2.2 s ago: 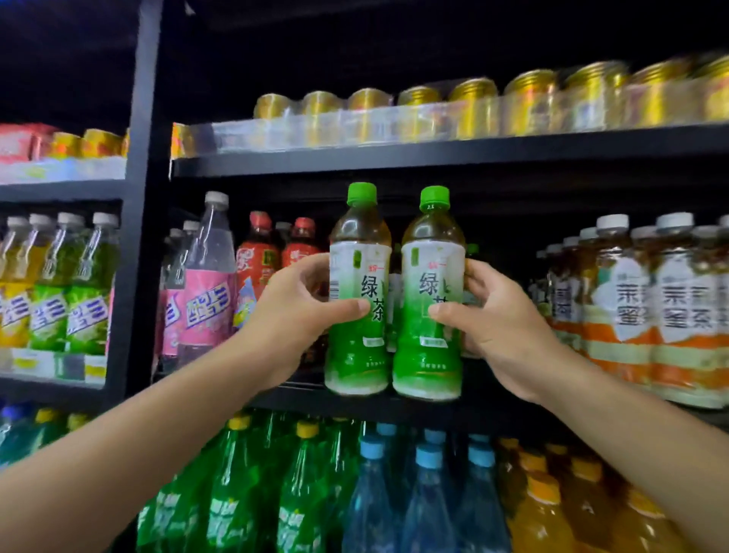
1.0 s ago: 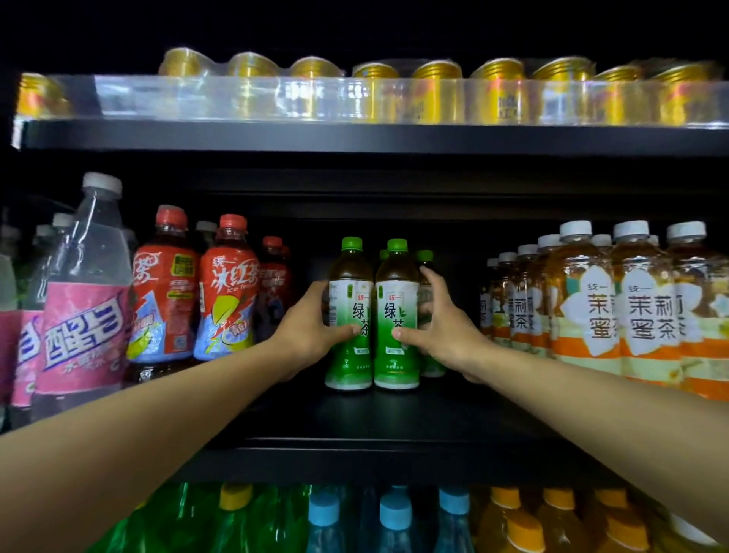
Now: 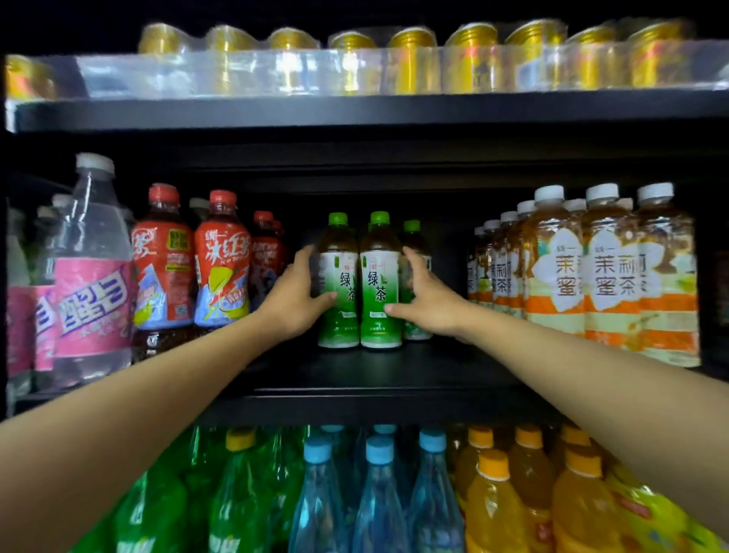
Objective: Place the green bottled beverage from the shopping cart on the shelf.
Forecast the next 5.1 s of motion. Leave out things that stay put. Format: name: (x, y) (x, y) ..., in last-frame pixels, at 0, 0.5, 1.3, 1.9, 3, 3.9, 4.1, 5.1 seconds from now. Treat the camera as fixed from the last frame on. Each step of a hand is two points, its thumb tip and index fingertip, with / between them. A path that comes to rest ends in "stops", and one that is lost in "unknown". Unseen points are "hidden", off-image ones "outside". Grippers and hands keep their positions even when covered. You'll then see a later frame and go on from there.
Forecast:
left hand: (336, 297)/(313, 251) (244, 398)/(244, 330) unknown
right hand: (381, 311)/(403, 247) (297, 383)/(290, 317) unknown

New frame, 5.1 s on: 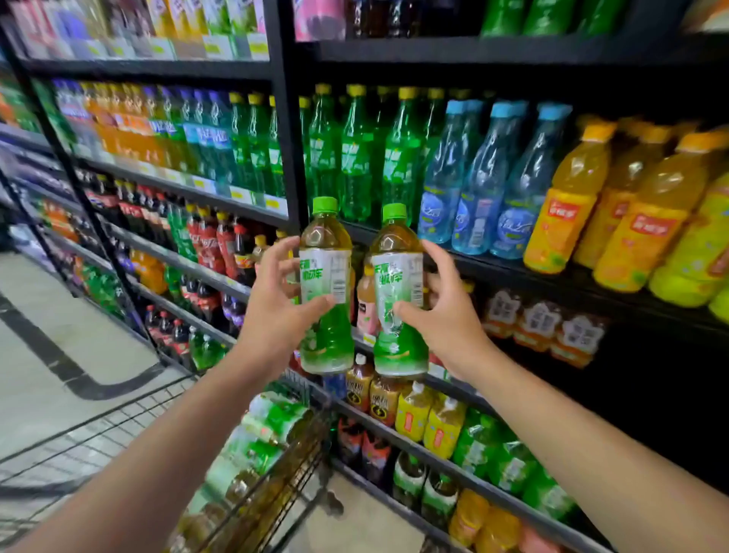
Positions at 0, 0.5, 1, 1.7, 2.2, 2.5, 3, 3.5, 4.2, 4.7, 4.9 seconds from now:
green tea bottle with green cap: (326, 287) (433, 90) outside outside outside outside outside outside outside hidden hidden
green tea bottle with green cap: (399, 291) (545, 57) outside outside outside outside outside outside hidden hidden hidden
left hand: (333, 297)/(304, 240) (454, 72)/outside outside outside outside outside outside (456, 26)/outside (342, 237)/(326, 194) (234, 358)/(203, 327) (161, 422)/(123, 395)
right hand: (392, 306)/(417, 240) (534, 77)/outside outside outside outside outside outside outside (361, 225)/(366, 188) (282, 332)/(286, 296) (222, 371)/(221, 328)

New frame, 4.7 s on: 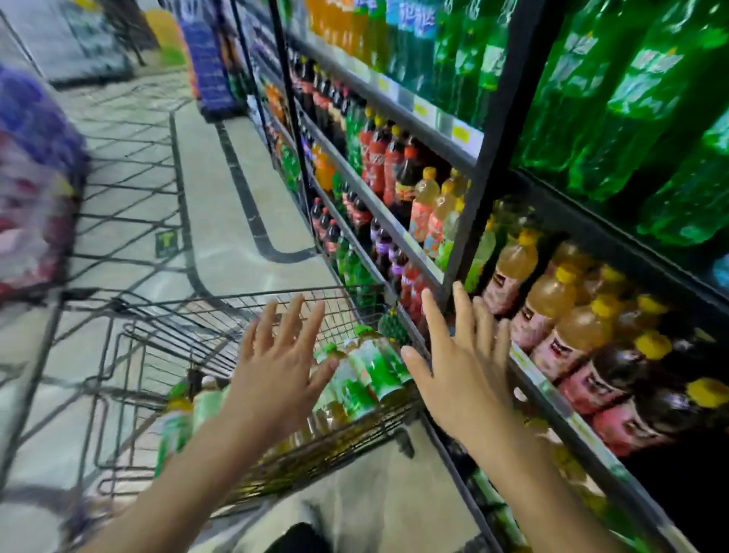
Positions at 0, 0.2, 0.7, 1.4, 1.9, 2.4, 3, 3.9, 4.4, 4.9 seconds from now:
green tea bottle with green cap: (174, 428) (174, 428) (174, 428) (177, 427) (175, 442) (203, 407) (274, 407) (279, 403) (276, 395) (263, 346)
green tea bottle with green cap: (347, 384) (347, 384) (347, 384) (347, 384) (347, 384) (347, 384) (341, 380) (343, 392) (336, 383) (334, 350)
left hand: (336, 354)/(319, 294) (252, 379)/(237, 326) (192, 412)/(167, 383) (185, 422)/(170, 400) (186, 419)/(168, 395) (213, 397)/(200, 361) (279, 384)/(259, 367) (283, 383)/(264, 378) (276, 381)/(257, 370) (263, 336)/(248, 310)
right hand: (405, 340)/(429, 286) (328, 344)/(343, 291) (248, 395)/(255, 355) (270, 443)/(280, 405) (269, 444)/(279, 402) (268, 436)/(283, 400) (341, 376)/(342, 363) (335, 388)/(340, 350) (326, 382)/(335, 344) (319, 345)/(339, 310)

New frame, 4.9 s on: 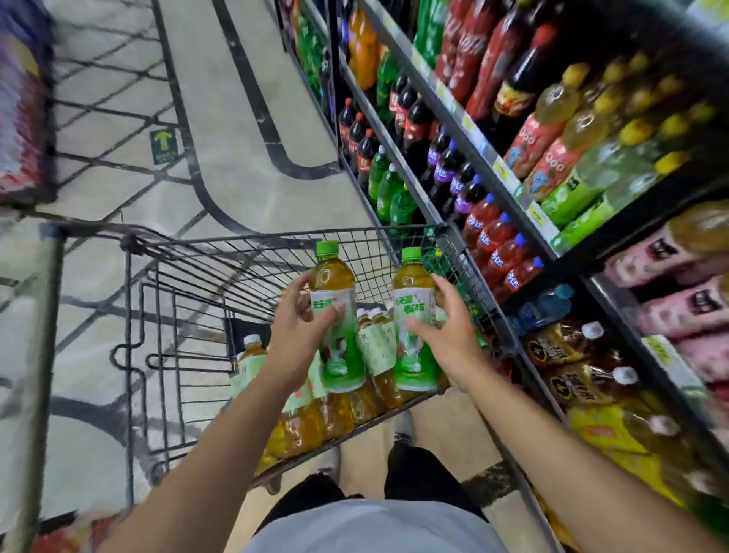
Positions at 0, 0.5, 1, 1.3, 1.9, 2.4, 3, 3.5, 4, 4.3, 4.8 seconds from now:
green tea bottle with green cap: (336, 317) (439, 295) hidden hidden hidden hidden hidden hidden hidden hidden hidden
green tea bottle with green cap: (415, 319) (548, 336) hidden hidden hidden hidden hidden hidden hidden hidden hidden
left hand: (340, 308)/(321, 274) (450, 289)/(440, 234) unknown
right hand: (406, 320)/(430, 274) (547, 345)/(625, 290) unknown

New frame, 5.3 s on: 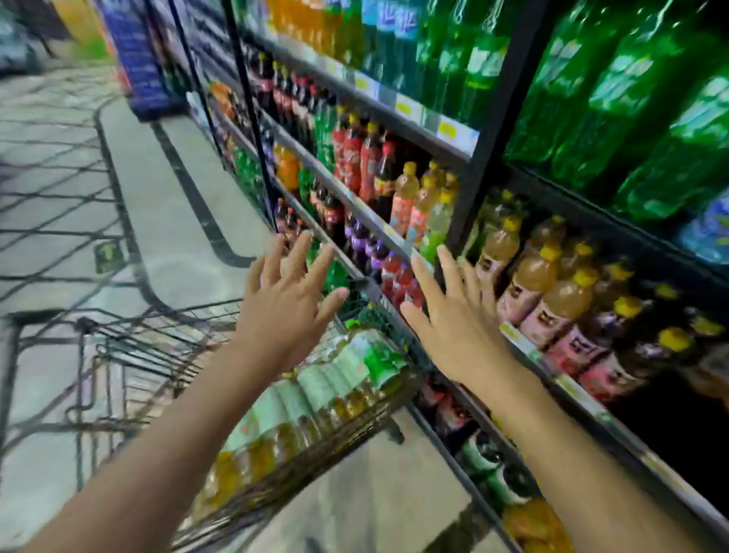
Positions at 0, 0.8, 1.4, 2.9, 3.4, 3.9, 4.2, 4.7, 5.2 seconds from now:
green tea bottle with green cap: (374, 356) (374, 356) (370, 355) (313, 347) (322, 329) (491, 221) outside hidden outside
green tea bottle with green cap: hidden hidden (380, 341) (355, 332) (362, 330) (607, 255) hidden hidden hidden
left hand: (344, 289)/(330, 245) (319, 356)/(302, 328) (373, 349)/(346, 335) (324, 346)/(300, 333) (322, 343)/(310, 306) (509, 249)/(490, 180) outside unknown
right hand: (405, 299)/(418, 252) (367, 341)/(372, 309) (381, 343)/(382, 327) (358, 341)/(355, 310) (362, 349)/(376, 301) (580, 286)/(676, 204) unknown

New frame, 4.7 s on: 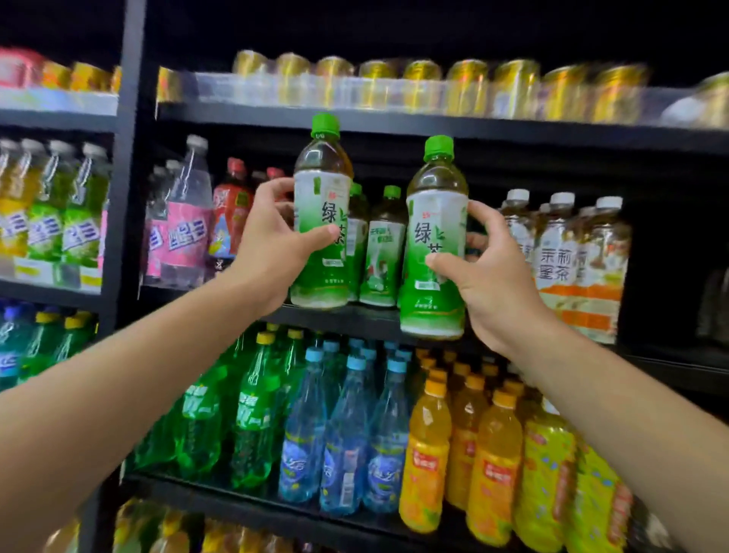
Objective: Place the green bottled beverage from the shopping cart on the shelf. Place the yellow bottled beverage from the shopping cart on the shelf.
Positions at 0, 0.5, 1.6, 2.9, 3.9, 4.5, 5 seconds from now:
green tea bottle with green cap: (322, 212) (326, 237) (336, 237) hidden hidden hidden hidden
green tea bottle with green cap: (435, 239) (422, 248) (413, 246) hidden hidden hidden hidden
left hand: (337, 232)/(304, 189) (340, 249)/(308, 221) (341, 253)/(316, 231) outside unknown
right hand: (429, 260)/(458, 204) (407, 262)/(439, 225) (408, 267)/(439, 238) outside unknown

